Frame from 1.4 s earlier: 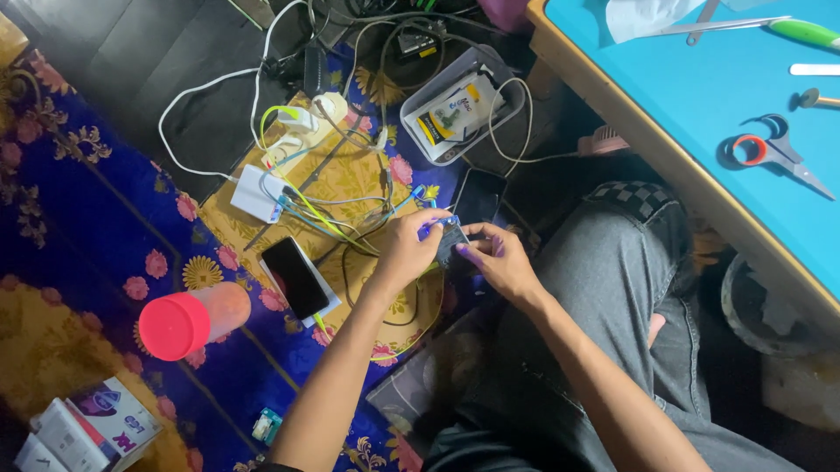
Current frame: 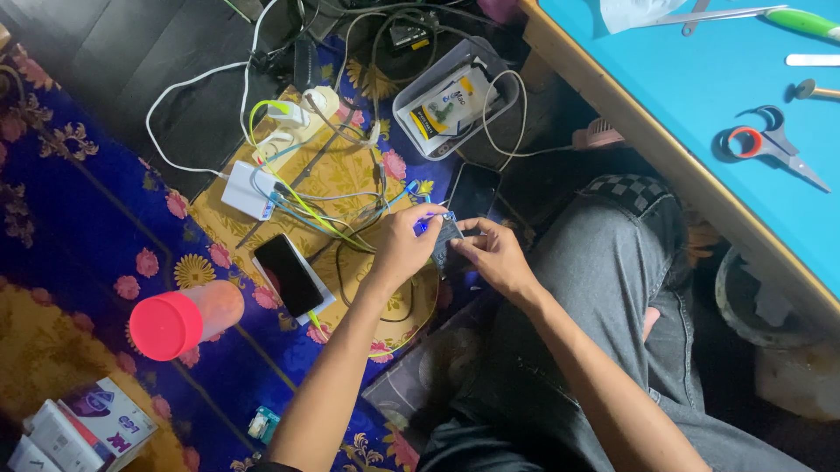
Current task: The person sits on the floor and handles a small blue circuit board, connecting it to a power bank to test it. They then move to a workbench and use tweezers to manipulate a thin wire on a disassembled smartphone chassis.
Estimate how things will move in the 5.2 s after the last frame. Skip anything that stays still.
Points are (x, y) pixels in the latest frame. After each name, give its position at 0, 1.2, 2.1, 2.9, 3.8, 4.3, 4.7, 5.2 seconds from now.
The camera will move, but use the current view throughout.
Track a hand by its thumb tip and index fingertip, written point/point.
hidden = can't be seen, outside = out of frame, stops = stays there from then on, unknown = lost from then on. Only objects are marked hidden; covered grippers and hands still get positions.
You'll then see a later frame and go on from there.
blue USB tester with LED: (424, 224) (422, 227) (417, 228) (391, 227) (405, 219) stops
small dark square circuit board: (448, 240) (449, 234) (442, 242) (415, 259) (428, 250) (433, 242) (438, 235) (445, 231)
left hand: (436, 216)/(446, 208) (435, 216)/(441, 216) (425, 226)/(433, 216) (388, 234)/(393, 223) (414, 220)/(409, 212) (416, 221)/(408, 213) (418, 224)/(412, 212) (408, 220)/(410, 216)
right hand: (452, 243)/(453, 230) (453, 247)/(451, 238) (451, 246)/(450, 235) (428, 265)/(421, 240) (422, 240)/(423, 238) (439, 230)/(431, 231) (429, 248)/(438, 215) (442, 243)/(448, 215)

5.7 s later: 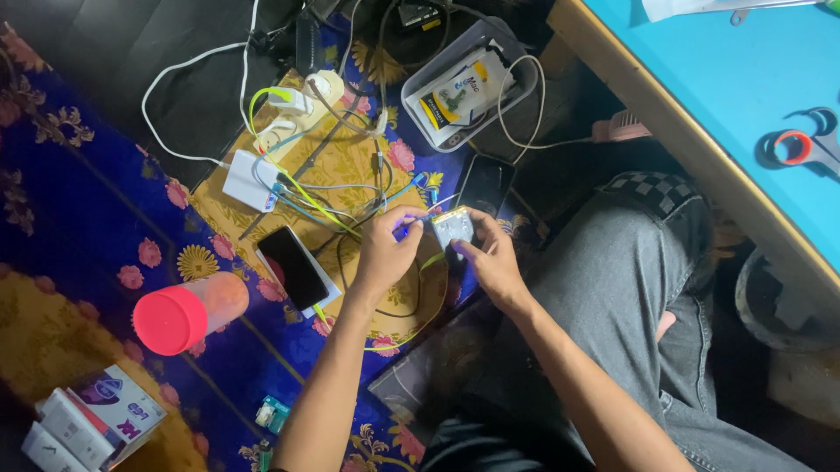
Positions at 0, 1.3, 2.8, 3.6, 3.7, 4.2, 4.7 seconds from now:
blue USB tester with LED: (406, 227) (406, 226) (383, 206) (378, 210) stops
small dark square circuit board: (453, 229) (452, 230) (413, 227) stops
left hand: (419, 225)/(430, 214) (421, 220)/(426, 216) (382, 198)/(385, 193) (357, 334)/(346, 328) (365, 342)/(356, 340) (304, 248)/(300, 229) (290, 213)/(281, 193)
right hand: (449, 246)/(460, 210) (450, 243)/(461, 209) (512, 233)/(520, 192) (596, 237)/(589, 225) (595, 239)/(588, 227) (591, 256)/(583, 241) (580, 252)/(572, 236)

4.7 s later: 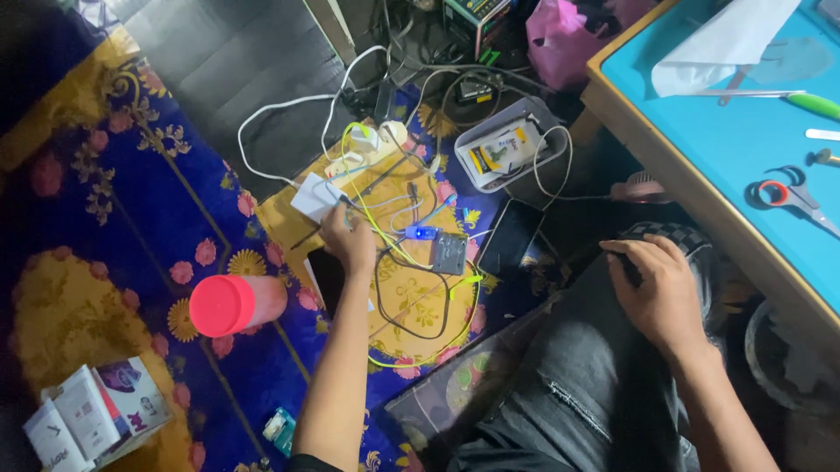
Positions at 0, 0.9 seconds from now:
left hand: (350, 220)/(345, 204) (350, 172)/(351, 173)

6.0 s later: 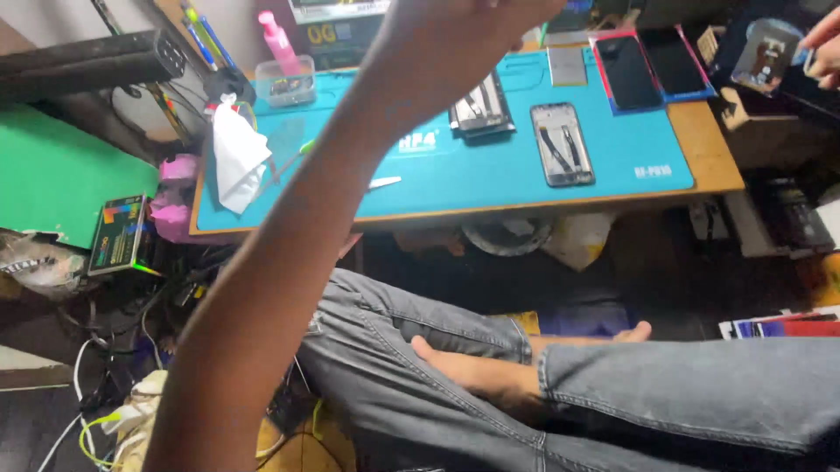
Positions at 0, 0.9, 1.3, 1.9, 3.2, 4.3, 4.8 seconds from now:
smartphone chassis without mainboard: (562, 144) (562, 144) (562, 144) (568, 142) (530, 85) (527, 80) (540, 99)
left hand: outside/(536, 17) (455, 169)/(460, 178) (554, 151)/(550, 141) (568, 169)/(559, 136) (476, 129)/(469, 118) (513, 94)/(472, 51) (520, 91)/(468, 51)
right hand: (823, 52)/(797, 41) (605, 105)/(602, 100) (606, 119)/(605, 113) (589, 140)/(596, 114) (544, 72)/(552, 52) (550, 79)/(547, 55) (569, 101)/(578, 62)

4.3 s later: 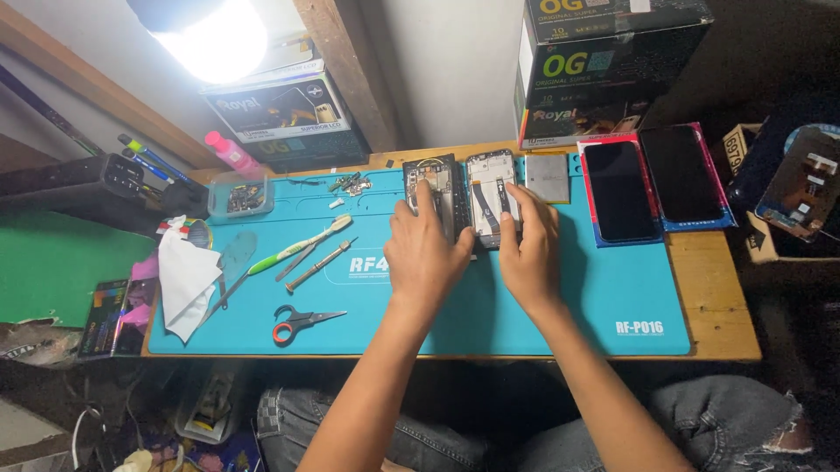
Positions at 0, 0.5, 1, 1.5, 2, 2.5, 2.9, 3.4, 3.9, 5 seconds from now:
smartphone chassis without mainboard: (495, 198) (512, 214) (508, 300) (453, 321) (532, 301) (471, 325) (474, 327) (511, 325) (513, 316) (510, 305)
curved metal tweezers: (297, 262) (297, 262) (297, 262) (297, 262) (297, 262) (297, 262) (312, 248) (409, 318) (441, 310) (454, 310)
left hand: (467, 231)/(421, 184) (469, 237)/(411, 191) (445, 327)/(451, 307) (420, 351)/(429, 331) (392, 320)/(403, 308) (293, 268)/(296, 259) (308, 255)/(303, 255) (415, 317)/(423, 314) (451, 309)/(458, 310) (458, 311)/(456, 308)
right hand: (510, 215)/(508, 187) (536, 236)/(547, 191) (517, 324)/(518, 274) (474, 319)/(466, 289) (501, 322)/(542, 268) (454, 340)/(462, 282) (454, 349)/(469, 284) (486, 326)/(502, 289) (488, 316)/(514, 256) (490, 310)/(492, 242)

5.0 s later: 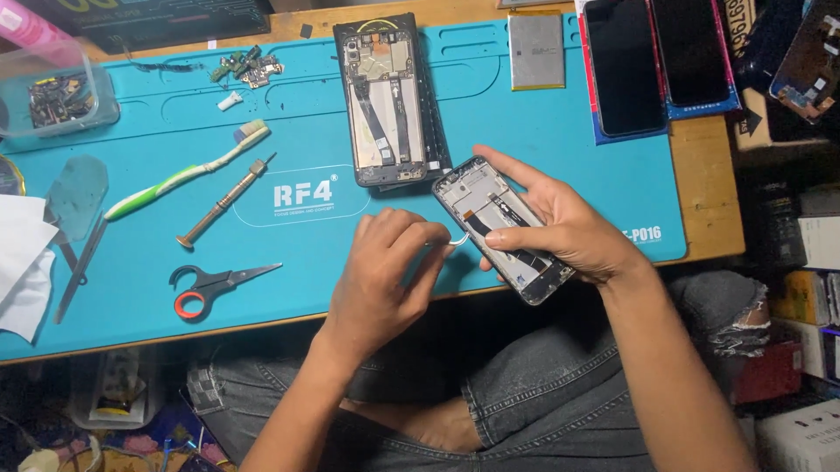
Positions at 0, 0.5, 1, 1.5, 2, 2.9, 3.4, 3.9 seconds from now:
smartphone chassis without mainboard: (504, 229) (500, 230) (501, 230) (493, 234) (502, 218) (521, 212) (565, 190) (522, 161)
curved metal tweezers: (438, 246) (438, 245) (436, 245) (422, 235) (415, 250) (448, 224) (438, 232) (391, 267)
thin short black wire: hidden hidden hidden hidden hidden (477, 202) (468, 208) (426, 233)
left hand: (445, 248)/(443, 244) (445, 247)/(442, 242) (443, 247)/(442, 244) (439, 242)/(436, 238) (446, 244)/(437, 242) (471, 211)/(472, 233) (461, 227)/(465, 248) (424, 254)/(424, 257)
right hand: (488, 242)/(475, 147) (487, 243)/(472, 147) (487, 242)/(473, 146) (478, 249)/(468, 149) (482, 231)/(513, 126) (496, 224)/(548, 126) (546, 195)/(592, 100) (495, 166)/(548, 87)

